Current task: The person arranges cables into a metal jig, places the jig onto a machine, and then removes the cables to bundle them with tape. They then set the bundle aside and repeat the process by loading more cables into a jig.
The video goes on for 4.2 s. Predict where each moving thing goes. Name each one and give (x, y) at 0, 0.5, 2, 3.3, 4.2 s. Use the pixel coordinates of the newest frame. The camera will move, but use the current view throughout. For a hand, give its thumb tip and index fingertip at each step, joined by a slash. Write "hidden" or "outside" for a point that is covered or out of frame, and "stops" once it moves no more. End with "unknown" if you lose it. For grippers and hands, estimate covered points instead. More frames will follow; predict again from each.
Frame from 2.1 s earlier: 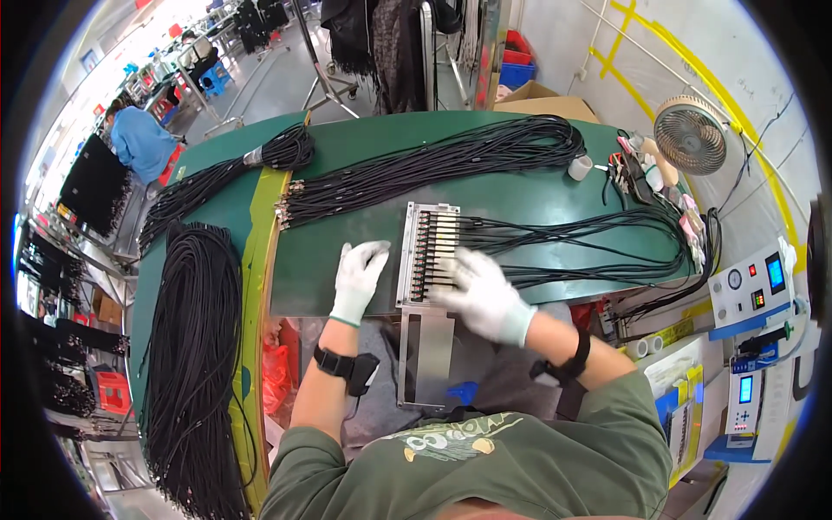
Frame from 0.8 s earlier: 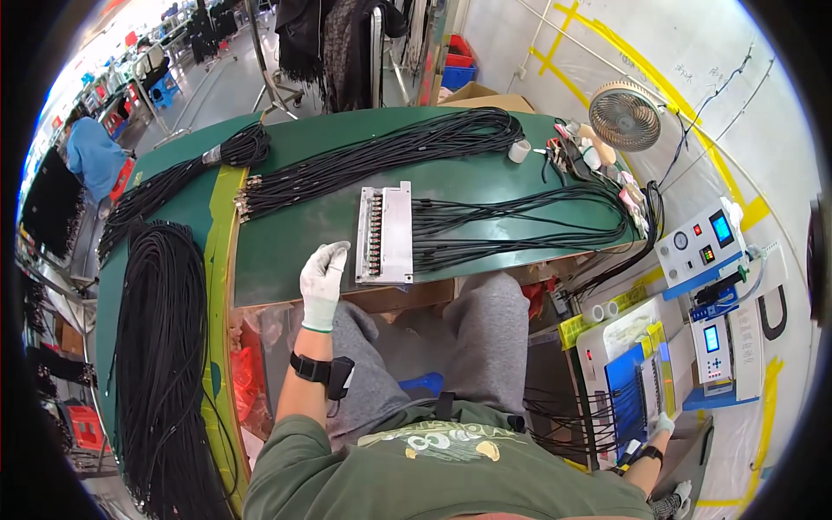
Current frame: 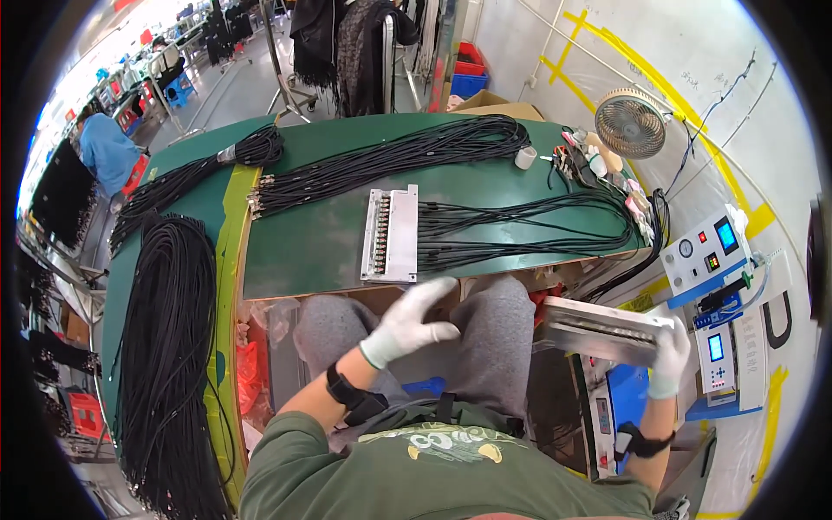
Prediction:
hinged metal jig: (391, 234) (394, 229) (673, 400) (645, 402) (676, 374)
hinged metal jig: (603, 331) (414, 274) (428, 246) (436, 248) (439, 249)
small set of black cables: (526, 227) (554, 223) (613, 418) (583, 425) (632, 397)
small set of black cables: (572, 390) (483, 326) (468, 331) (457, 324) (450, 314)
left hand: (451, 324)/(445, 282) (406, 301)/(406, 273) (369, 247)/(381, 232) (369, 248)/(379, 233) (378, 254)/(361, 221)
right hand: (658, 325)/(656, 317) (400, 196)/(408, 184) (690, 419)/(676, 426) (655, 430)/(657, 436) (621, 321)/(620, 315)

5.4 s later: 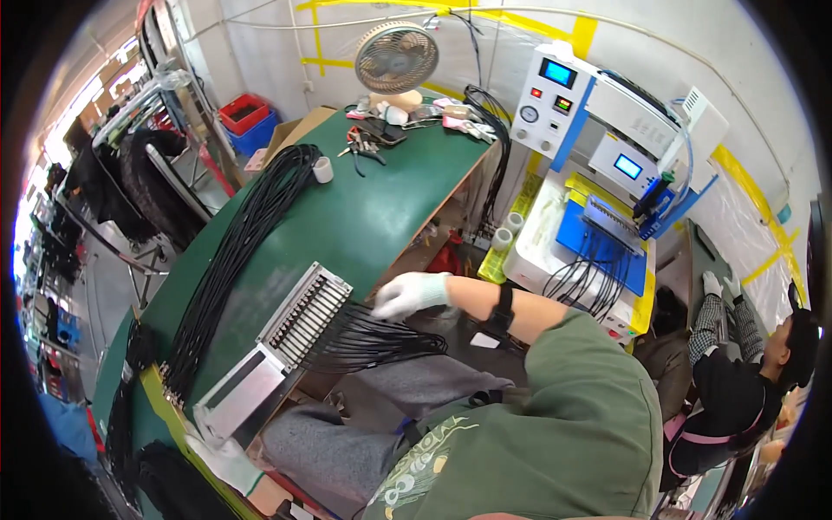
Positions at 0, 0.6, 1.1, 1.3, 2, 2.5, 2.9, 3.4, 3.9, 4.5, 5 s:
small set of black cables: (370, 342) (345, 355) (343, 350) (343, 350) (384, 345) (369, 376) (312, 327) (229, 280) hidden hidden hidden
long bundle of black cables: (234, 253) (234, 253) (234, 253) (234, 253) (234, 253) (234, 253) (234, 253) (234, 253) (241, 262) (241, 267) (228, 292)
left hand: (202, 429)/(188, 414) (290, 387)/(254, 354) (292, 386)/(255, 355) (292, 386)/(256, 355) (295, 385)/(259, 355) (319, 369)/(349, 348) (159, 374)/(175, 378) (172, 385)/(185, 384) (198, 363)/(175, 323) (191, 362)/(183, 345) (200, 364)/(175, 314)
right hand: (374, 318)/(381, 320) (334, 376)/(320, 370) (333, 365)/(335, 373) (333, 364)/(335, 374) (369, 356)/(363, 370) (388, 398)/(382, 391) (444, 239)/(434, 231) (294, 217)/(266, 193) (315, 235)/(297, 206) (323, 235)/(312, 215) (296, 221)/(279, 199)

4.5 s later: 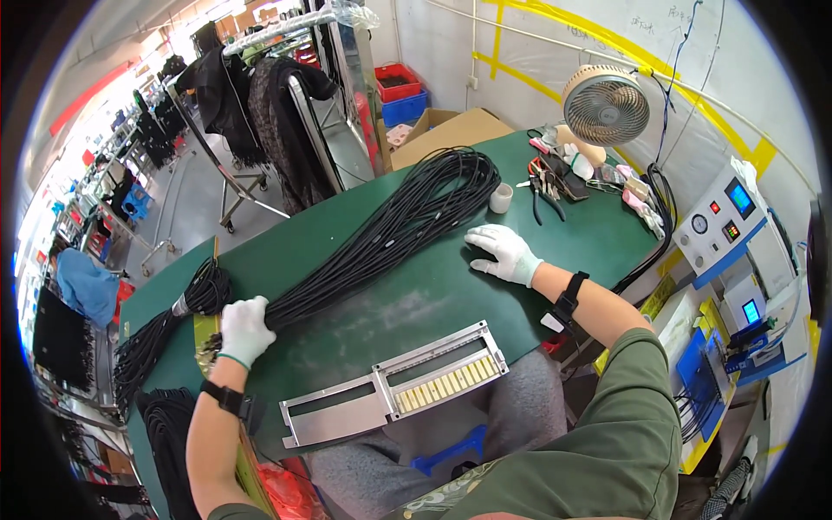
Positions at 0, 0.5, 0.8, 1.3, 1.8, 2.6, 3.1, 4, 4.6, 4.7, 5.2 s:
long bundle of black cables: (364, 253) (341, 278) (324, 286) (334, 296) (337, 301) (341, 300) (342, 312) (342, 312) (338, 309) stops
roll of clear tape: (501, 198) (501, 198) (501, 198) (501, 198) (501, 198) (515, 211) (482, 292) (475, 315) (417, 245) (412, 242) (420, 263)
left hand: (263, 329)/(260, 308) (273, 339)/(265, 275) (406, 308)/(391, 234) (435, 290)/(409, 219) (428, 283)/(409, 256) (433, 284)/(410, 246) (474, 306)/(461, 282) (441, 344)/(438, 336) (418, 281)/(426, 281) (411, 280)/(421, 278) (406, 280)/(412, 278)
right hand: (475, 264)/(472, 237) (458, 242)/(449, 208) (444, 255)/(433, 228) (415, 224)/(416, 199) (464, 278)/(450, 241) (513, 201)/(508, 194) (487, 275)/(475, 262) (476, 321)/(455, 298) (413, 252)/(413, 237) (409, 257)/(411, 241) (412, 281)/(421, 274)

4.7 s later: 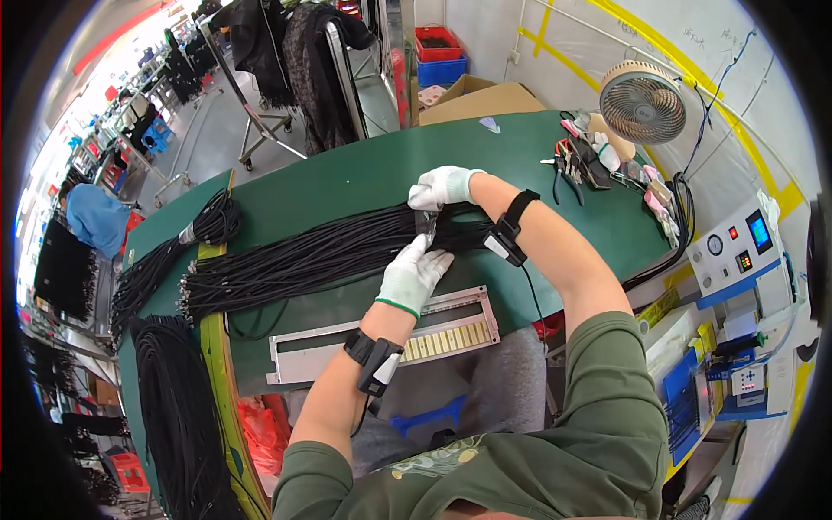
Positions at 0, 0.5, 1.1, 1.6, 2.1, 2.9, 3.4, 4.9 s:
long bundle of black cables: (341, 251) (337, 253) (343, 252) (350, 235) (345, 239) stops
roll of clear tape: (424, 198) (428, 218) (446, 221) (459, 213) (446, 250) (436, 256) (442, 201) (421, 258)
left hand: (417, 235)/(428, 236) (412, 234)/(419, 233) (421, 240)/(422, 240) (402, 245)/(418, 235) (399, 203)/(415, 199) (416, 210)/(423, 207) (422, 227)/(423, 226) (428, 252)/(426, 245)
right hand: (419, 212)/(424, 198) (419, 236)/(428, 231) (430, 220)/(440, 225) (451, 197)/(441, 210) (449, 264)/(437, 260) (451, 254)/(429, 246) (452, 193)/(445, 187) (449, 245)/(437, 231)

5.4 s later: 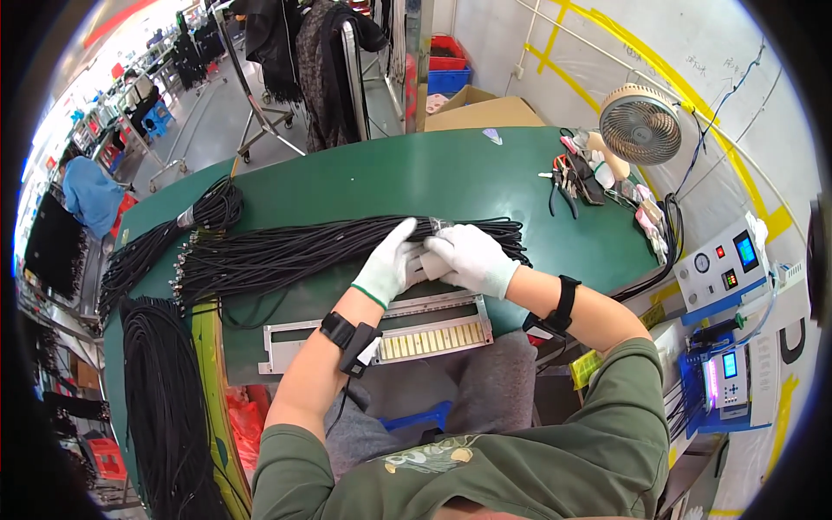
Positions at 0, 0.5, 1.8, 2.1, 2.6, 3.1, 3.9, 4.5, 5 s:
long bundle of black cables: (345, 240) (350, 237) (350, 225) (343, 227) (343, 227) (345, 257) (143, 174) (147, 249) (147, 249)
roll of clear tape: (434, 264) (458, 217) (515, 300) (435, 214) (489, 197) (531, 184) stops
left hand: (417, 226)/(437, 235) (423, 237)/(434, 227) (511, 297)/(521, 292) (419, 205)/(422, 186) (365, 282)/(374, 269) (335, 301)/(343, 271) (72, 301)/(71, 260) (290, 331)/(282, 308) (323, 329)/(311, 322)
right hand: (440, 272)/(430, 246) (452, 213)/(451, 213) (426, 220)/(435, 197) (437, 216)/(429, 190) (489, 189)/(500, 162) (490, 284)/(497, 250) (213, 172)/(219, 134) (295, 302)/(279, 267) (446, 339)/(427, 306)

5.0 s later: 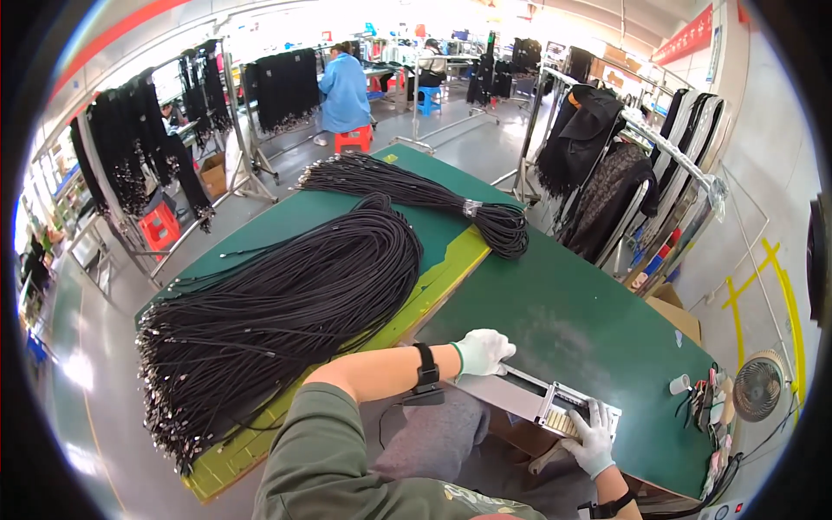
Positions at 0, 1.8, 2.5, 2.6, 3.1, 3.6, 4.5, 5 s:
hinged metal jig: (578, 416) (544, 365) stops
handful of black cables: hidden hidden hidden hidden (355, 237) (357, 238) (364, 242) (320, 235)
left hand: (503, 370)/(499, 358) (398, 247)/(368, 242) (406, 259)/(391, 251) (392, 250)/(379, 237) (371, 233)/(371, 235) (370, 236)/(375, 238) (383, 249)/(378, 238) (334, 192)/(341, 202)
right hand: (562, 443)/(573, 412) (567, 385)/(575, 368) (579, 383)/(583, 368) stops

